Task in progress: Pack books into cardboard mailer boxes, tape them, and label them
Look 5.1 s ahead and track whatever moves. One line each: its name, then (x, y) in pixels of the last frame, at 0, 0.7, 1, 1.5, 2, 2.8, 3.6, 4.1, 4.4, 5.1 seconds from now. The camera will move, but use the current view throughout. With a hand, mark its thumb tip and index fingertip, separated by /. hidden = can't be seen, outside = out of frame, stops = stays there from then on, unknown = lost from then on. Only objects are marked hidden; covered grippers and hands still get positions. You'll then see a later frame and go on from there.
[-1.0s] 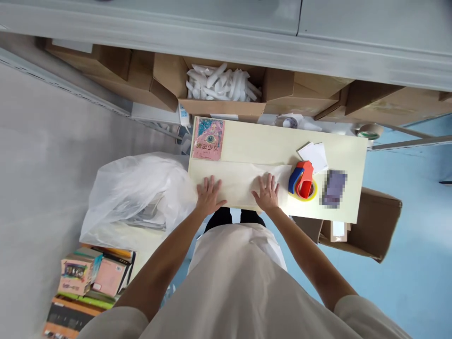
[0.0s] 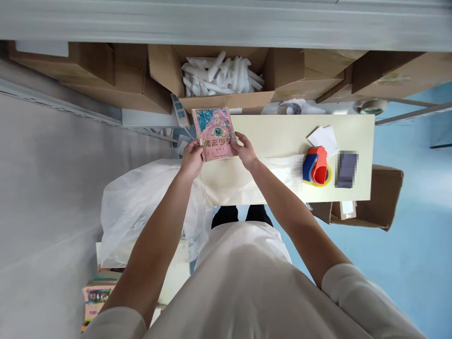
pink illustrated book: (215, 133) (285, 181) (284, 181) (283, 180) (301, 177) (267, 176) (277, 176) (257, 171) (254, 170) (223, 146)
white foam wrapping sheet: (247, 180) (247, 180) (247, 180) (248, 183) (264, 183) (252, 175) (267, 173) (257, 169) (254, 170) (223, 146)
left hand: (206, 148)/(207, 143) (274, 193)/(272, 180) (278, 198)/(278, 183) (277, 202)/(279, 188) (305, 190)/(299, 179) (253, 187)/(248, 174) (271, 181)/(272, 181) (248, 175)/(245, 172) (245, 181)/(236, 170) (222, 169)/(211, 156)
right hand: (229, 141)/(233, 134) (297, 191)/(294, 191) (297, 191)/(294, 183) (293, 188)/(291, 187) (302, 194)/(301, 187) (260, 199)/(258, 188) (281, 190)/(281, 181) (253, 187)/(255, 177) (263, 188)/(272, 177) (239, 169)/(238, 153)

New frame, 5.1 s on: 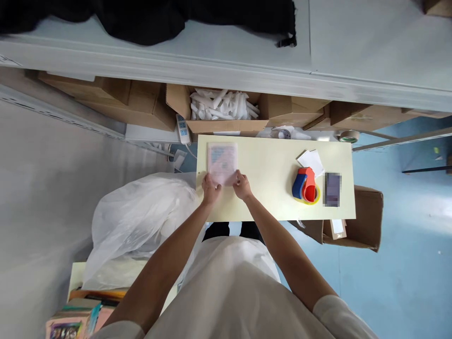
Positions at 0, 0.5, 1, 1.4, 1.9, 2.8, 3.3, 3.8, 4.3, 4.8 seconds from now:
pink illustrated book: (222, 163) (215, 154) stops
white foam wrapping sheet: (222, 163) (215, 154) stops
left hand: (220, 185)/(210, 172) (208, 177)/(202, 163) (219, 194)/(213, 182) (220, 274)/(213, 256) outside outside outside outside outside outside
right hand: (236, 185)/(235, 170) (228, 177)/(227, 163) (255, 199)/(255, 186) (238, 222)/(234, 215) outside outside outside outside outside outside

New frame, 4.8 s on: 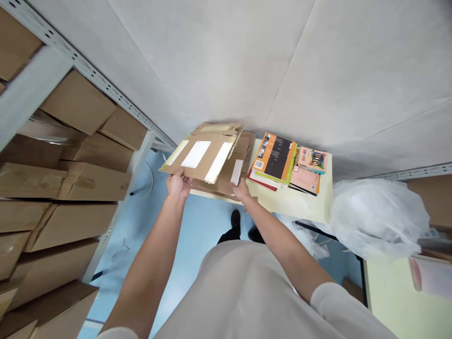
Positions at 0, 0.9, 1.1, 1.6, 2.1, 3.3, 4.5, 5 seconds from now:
cardboard mailer box with white labels: (201, 153) (340, 236) (406, 296) outside outside outside outside outside
left hand: (184, 170)/(180, 165) (326, 216)/(318, 199) (402, 267)/(386, 245) unknown
right hand: (230, 184)/(235, 178) (439, 305)/(425, 287) outside outside outside outside outside outside

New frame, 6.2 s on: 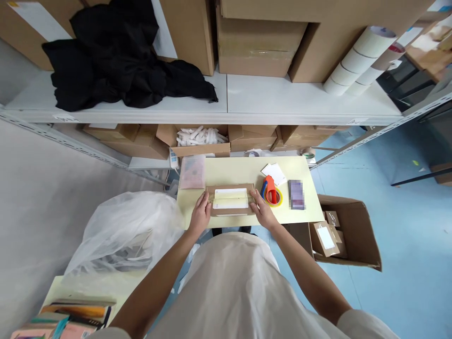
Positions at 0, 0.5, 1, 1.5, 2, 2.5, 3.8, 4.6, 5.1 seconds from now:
cardboard mailer box with white labels: (230, 200) (232, 195) (234, 194) (239, 200) (236, 200) (234, 202) (237, 200) (241, 199) (243, 199)
orange and blue tape dispenser: (270, 191) (270, 191) (272, 187) (278, 180) (248, 197) (250, 197) (250, 202) (257, 200) (286, 200)
left hand: (210, 203)/(210, 191) (220, 204)/(213, 186) (228, 207)/(231, 190) (233, 215)/(238, 198) (237, 211)/(234, 193) (236, 190)/(238, 193) (216, 198)/(215, 198) (225, 215)/(225, 182) (235, 216)/(233, 185)
right hand: (252, 204)/(250, 191) (253, 203)/(251, 190) (263, 194)/(265, 195) (286, 184)/(282, 190) (258, 187)/(267, 194) (260, 187)/(269, 194) (257, 195)/(269, 201) (262, 194)/(275, 200) (284, 198)/(294, 203)

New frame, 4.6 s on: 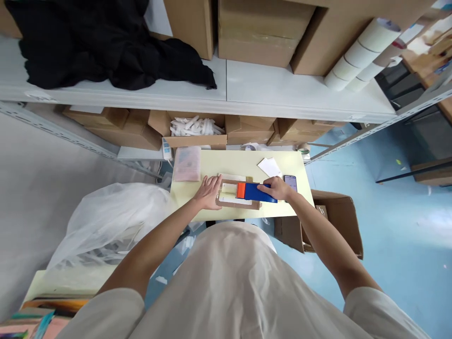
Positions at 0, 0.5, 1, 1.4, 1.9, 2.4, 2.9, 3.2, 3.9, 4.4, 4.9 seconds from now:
cardboard mailer box with white labels: (237, 192) (239, 192) (239, 189) (239, 190) (239, 190) (236, 191) (234, 190) (231, 189) (229, 190) (228, 192) (228, 195)
orange and blue tape dispenser: (255, 192) (279, 194) (281, 193) (291, 196) (280, 186) (274, 189) stops
left hand: (220, 207)/(221, 175) (230, 209)/(229, 177) (261, 210)/(259, 182) (260, 211)/(264, 191) (264, 206)/(264, 187) (230, 193)/(214, 177) (214, 195)/(213, 184) (209, 183)/(214, 181) (200, 202)/(201, 201) (204, 183)/(206, 178) (215, 207)/(204, 179)
right hand: (259, 187)/(271, 193) (280, 191)/(289, 197) (280, 190)/(288, 195) (285, 193)/(292, 198) (278, 187)/(280, 191) (267, 198)/(268, 195) (251, 206)/(257, 187) unknown

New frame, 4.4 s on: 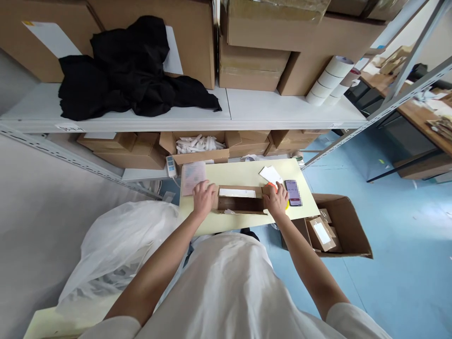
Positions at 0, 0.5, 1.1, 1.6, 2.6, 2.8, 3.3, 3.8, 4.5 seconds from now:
pink illustrated book: (194, 177) (194, 177) (194, 177) (194, 177) (194, 180) (197, 180) (187, 176) (242, 186) (239, 191)
white foam wrapping sheet: (194, 177) (194, 177) (194, 177) (194, 177) (194, 180) (197, 180) (187, 176) (242, 186) (239, 191)
left hand: (216, 194)/(217, 189) (228, 216)/(215, 190) (228, 215)/(216, 190) (231, 211)/(217, 188) (195, 195)/(185, 190) (193, 193)/(187, 188) (170, 192)/(167, 185) (224, 190)/(228, 183) (230, 197)/(224, 183)
right hand: (266, 196)/(267, 190) (257, 213)/(258, 200) (260, 211)/(257, 180) (258, 197)/(256, 176) (259, 206)/(264, 185) (259, 207)/(264, 186) (257, 206)/(263, 184) (257, 204)/(274, 182) (262, 198)/(277, 181)

